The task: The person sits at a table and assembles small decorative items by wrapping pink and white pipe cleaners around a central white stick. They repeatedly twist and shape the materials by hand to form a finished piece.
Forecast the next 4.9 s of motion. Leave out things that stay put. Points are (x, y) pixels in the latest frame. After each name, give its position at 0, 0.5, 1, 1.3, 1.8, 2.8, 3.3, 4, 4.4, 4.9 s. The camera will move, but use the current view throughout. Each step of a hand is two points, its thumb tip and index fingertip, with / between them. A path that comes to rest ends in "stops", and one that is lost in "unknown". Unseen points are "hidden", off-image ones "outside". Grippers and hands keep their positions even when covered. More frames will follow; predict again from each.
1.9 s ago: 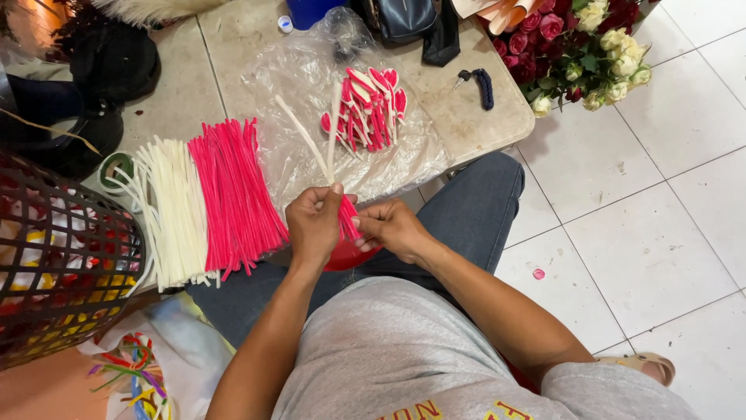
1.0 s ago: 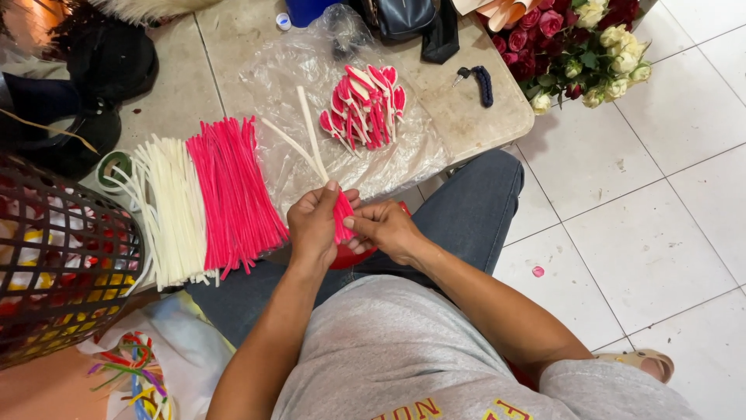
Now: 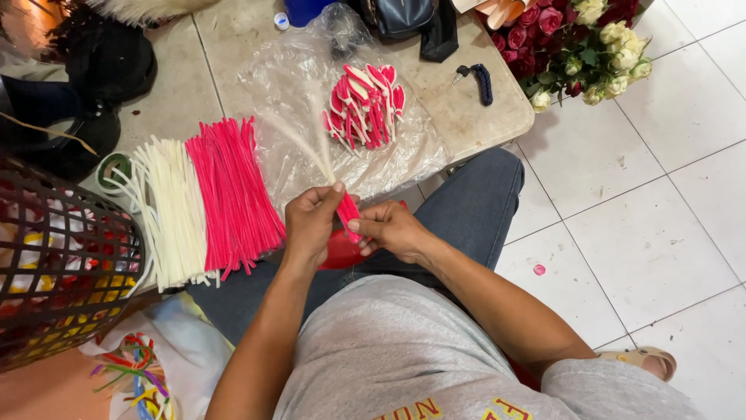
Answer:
pink and white pipe cleaner petal: (346, 210) (348, 210) (346, 206) (345, 205) (338, 209) (348, 205) (349, 208) (355, 204) (361, 220) (347, 211)
left hand: (344, 181)/(344, 192) (339, 184)/(340, 191) (351, 201)/(346, 194) (349, 200)/(346, 196) (331, 187)/(332, 196) (349, 189)/(352, 187) (350, 193)/(358, 194) (352, 207)/(361, 207) (361, 221)/(368, 228) (347, 210)/(353, 209)
right hand: (349, 224)/(347, 229) (348, 224)/(347, 233) (348, 220)/(345, 231) (342, 220)/(341, 236) (345, 218)/(347, 241) (348, 222)/(349, 242) (343, 228)/(345, 251) (362, 192)/(365, 203) (359, 207)/(359, 211) (357, 196)/(352, 197)

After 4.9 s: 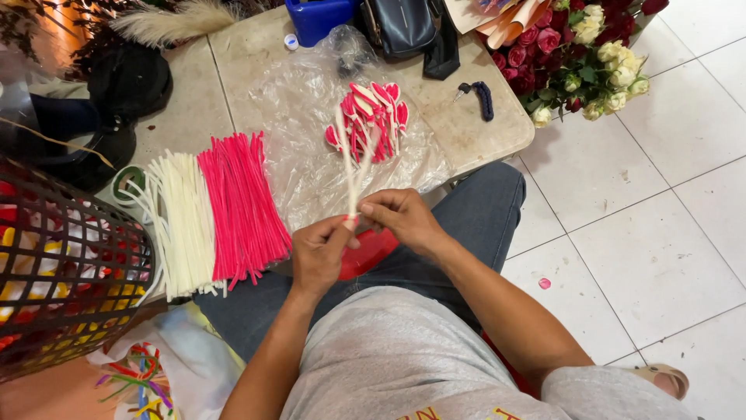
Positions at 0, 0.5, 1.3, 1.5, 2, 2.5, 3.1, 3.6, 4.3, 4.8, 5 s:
pink and white pipe cleaner petal: (352, 222) (353, 231) (353, 226) (356, 232) (360, 234) (357, 227) (363, 224) (367, 226) (366, 226) (361, 218) (365, 218)
left hand: (352, 220)/(358, 219) (356, 233)/(365, 230) (353, 227)/(361, 228) (357, 233)/(362, 240) (365, 233)/(368, 244) (360, 221)/(368, 221) (366, 213)/(377, 216) (366, 214)/(372, 216) (370, 210)/(373, 205) (360, 210)/(350, 207) (365, 212)/(355, 206)
right hand: (362, 207)/(357, 208) (361, 226)/(361, 217) (373, 219)/(358, 218) (372, 223)/(361, 222) (370, 232)/(364, 226) (367, 214)/(361, 200) (379, 216)/(358, 197) (375, 218)/(358, 199) (372, 216)/(359, 202) (363, 204)/(360, 199) (363, 201)/(361, 201)

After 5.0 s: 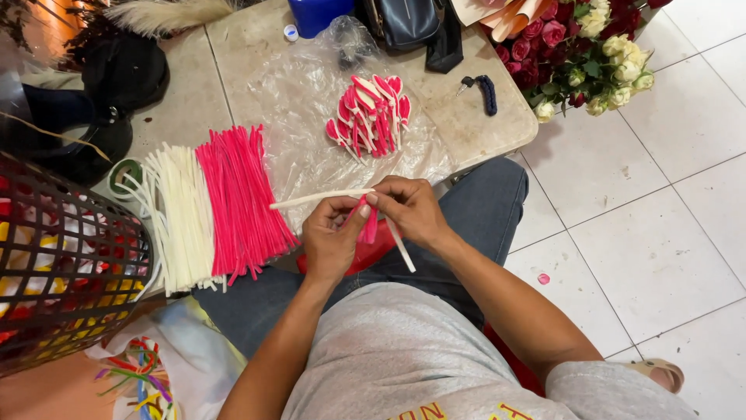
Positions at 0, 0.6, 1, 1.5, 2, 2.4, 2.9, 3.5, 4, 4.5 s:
pink and white pipe cleaner petal: (367, 213) (371, 231) (369, 235) (371, 233) (373, 226) (376, 227) (379, 224) (376, 224) (369, 216) (370, 213)
left hand: (367, 207)/(357, 202) (359, 221)/(364, 216) (358, 214)/(362, 220) (356, 221)/(361, 222) (370, 228)/(371, 227) (365, 228)/(367, 228) (370, 230)/(373, 230) (375, 229)/(375, 233) (371, 221)/(371, 225) (365, 222)/(365, 222)
right hand: (365, 197)/(363, 197) (368, 214)/(367, 217) (366, 222)/(366, 225) (366, 215)/(365, 216) (365, 210)/(368, 210) (366, 216)/(369, 214) (366, 208)/(371, 211) (358, 209)/(362, 208) (364, 200)/(363, 199) (368, 210)/(370, 211)

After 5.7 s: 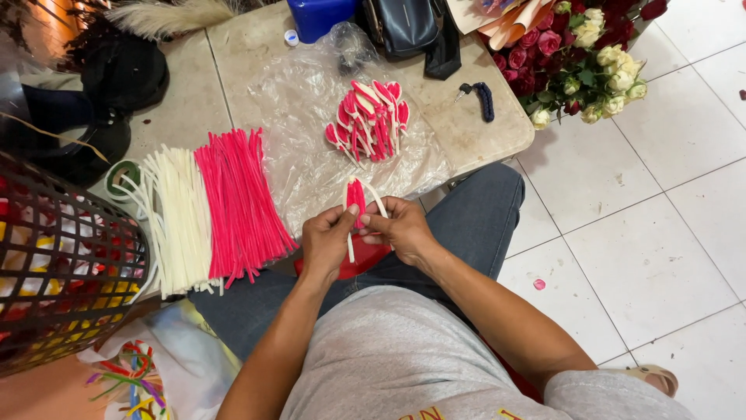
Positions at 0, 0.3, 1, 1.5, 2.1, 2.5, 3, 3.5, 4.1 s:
pink and white pipe cleaner petal: (358, 204) (356, 203) (354, 207) (357, 226) (356, 209) (349, 197) (344, 193) (347, 191) (353, 192)
left hand: (359, 207)/(359, 209) (360, 206)/(361, 210) (356, 218)/(358, 228) (360, 236)/(361, 239) (358, 218)/(360, 226) (350, 208)/(353, 219) (350, 197)/(353, 200) (354, 198)/(360, 197) (359, 201)/(360, 210)
right hand: (360, 217)/(366, 213) (358, 219)/(363, 214) (363, 204)/(366, 192) (365, 207)/(365, 210) (367, 198)/(364, 193) (361, 208)/(360, 199) (356, 212)/(354, 206) (353, 217)/(347, 217) (358, 218)/(358, 231)

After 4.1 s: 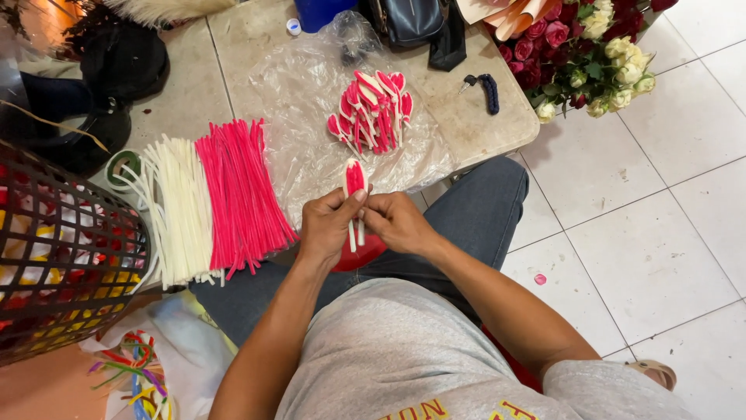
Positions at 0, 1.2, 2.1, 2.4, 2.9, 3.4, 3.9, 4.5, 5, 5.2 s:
pink and white pipe cleaner petal: (356, 184) (360, 185) (357, 187) (347, 198) (352, 198) (350, 198) (352, 196) (348, 203) (352, 210) (359, 214)
left hand: (361, 194)/(363, 202) (350, 202)/(351, 194) (354, 205)/(356, 195) (329, 176)/(341, 185) (341, 180)/(343, 176) (332, 182)/(332, 175) (321, 179)/(335, 172) (328, 180)/(340, 181) (341, 189)/(346, 203) (360, 222)/(363, 201)
right hand: (360, 211)/(360, 224) (365, 200)/(362, 211) (360, 205)/(362, 224) (358, 215)/(362, 232) (363, 216)/(364, 233) (363, 212)/(364, 229) (366, 211)/(365, 230) (360, 220)/(361, 239) (358, 219)/(363, 238) (367, 220)/(373, 240)

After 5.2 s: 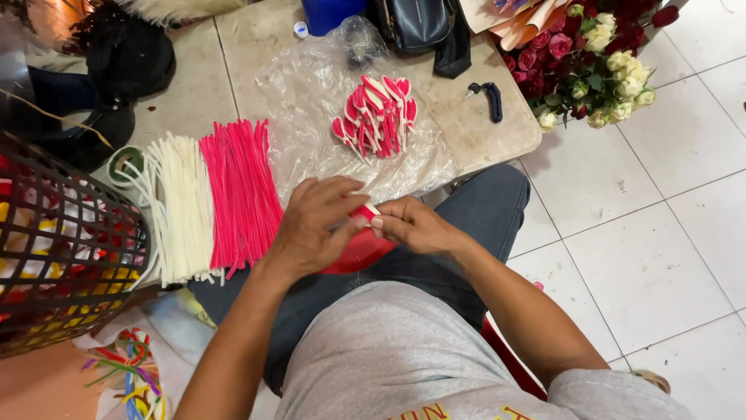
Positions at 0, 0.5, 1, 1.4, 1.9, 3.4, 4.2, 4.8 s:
pink and white pipe cleaner petal: (365, 215) (377, 232) (357, 212) (347, 208) (360, 218) (373, 239) (362, 207) (374, 227)
left hand: (365, 223)/(369, 202) (371, 234)/(369, 233) (358, 215)/(358, 211) (347, 210)/(348, 204) (360, 223)/(361, 215) (369, 246)/(377, 239) (369, 213)/(365, 190) (367, 222)/(368, 213)
right hand: (372, 221)/(377, 241) (376, 235)/(384, 251) (380, 214)/(383, 218) (377, 218)/(374, 213) (381, 215)/(381, 201) (381, 236)/(378, 234) (366, 225)/(359, 212) (369, 219)/(375, 224)

